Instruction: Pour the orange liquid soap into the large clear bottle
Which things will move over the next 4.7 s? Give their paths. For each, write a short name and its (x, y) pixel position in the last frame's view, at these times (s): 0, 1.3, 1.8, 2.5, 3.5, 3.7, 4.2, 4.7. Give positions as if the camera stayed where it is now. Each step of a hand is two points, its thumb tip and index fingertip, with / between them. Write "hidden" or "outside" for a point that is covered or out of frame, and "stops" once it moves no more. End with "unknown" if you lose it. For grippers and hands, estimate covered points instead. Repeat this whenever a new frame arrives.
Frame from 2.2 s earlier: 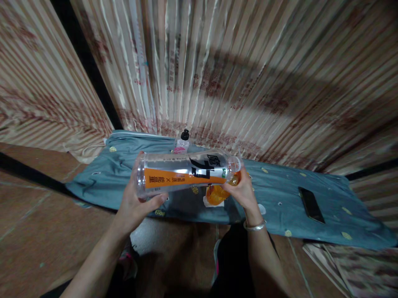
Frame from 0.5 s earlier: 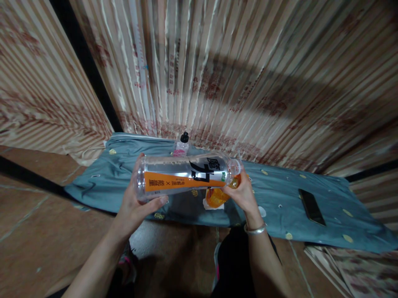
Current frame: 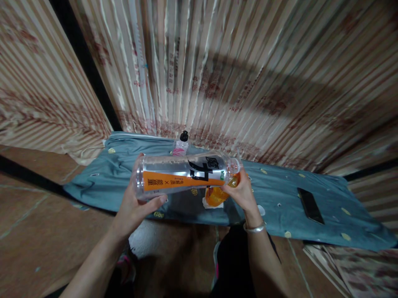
left hand: (168, 191)/(146, 156) (166, 189)/(144, 157) (167, 191)/(150, 161) (167, 190)/(153, 164) (167, 191)/(154, 170) (167, 190)/(153, 167) (168, 187)/(154, 162) (168, 187)/(157, 168)

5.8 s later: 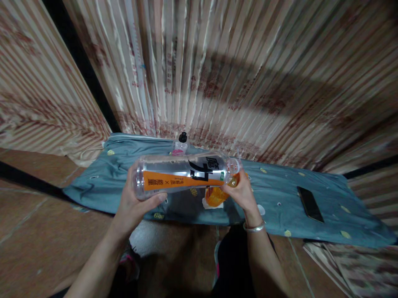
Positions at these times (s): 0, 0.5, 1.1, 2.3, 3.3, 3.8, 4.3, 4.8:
left hand: (166, 192)/(153, 167) (167, 190)/(147, 160) (167, 190)/(150, 162) (168, 191)/(153, 165) (167, 193)/(150, 163) (167, 192)/(148, 160) (165, 191)/(148, 162) (165, 191)/(149, 166)

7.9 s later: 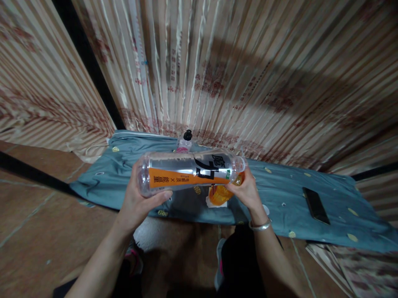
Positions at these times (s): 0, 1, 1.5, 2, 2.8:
left hand: (174, 188)/(154, 157) (174, 188)/(155, 158) (174, 189)/(158, 169) (176, 188)/(158, 170) (175, 188)/(159, 173)

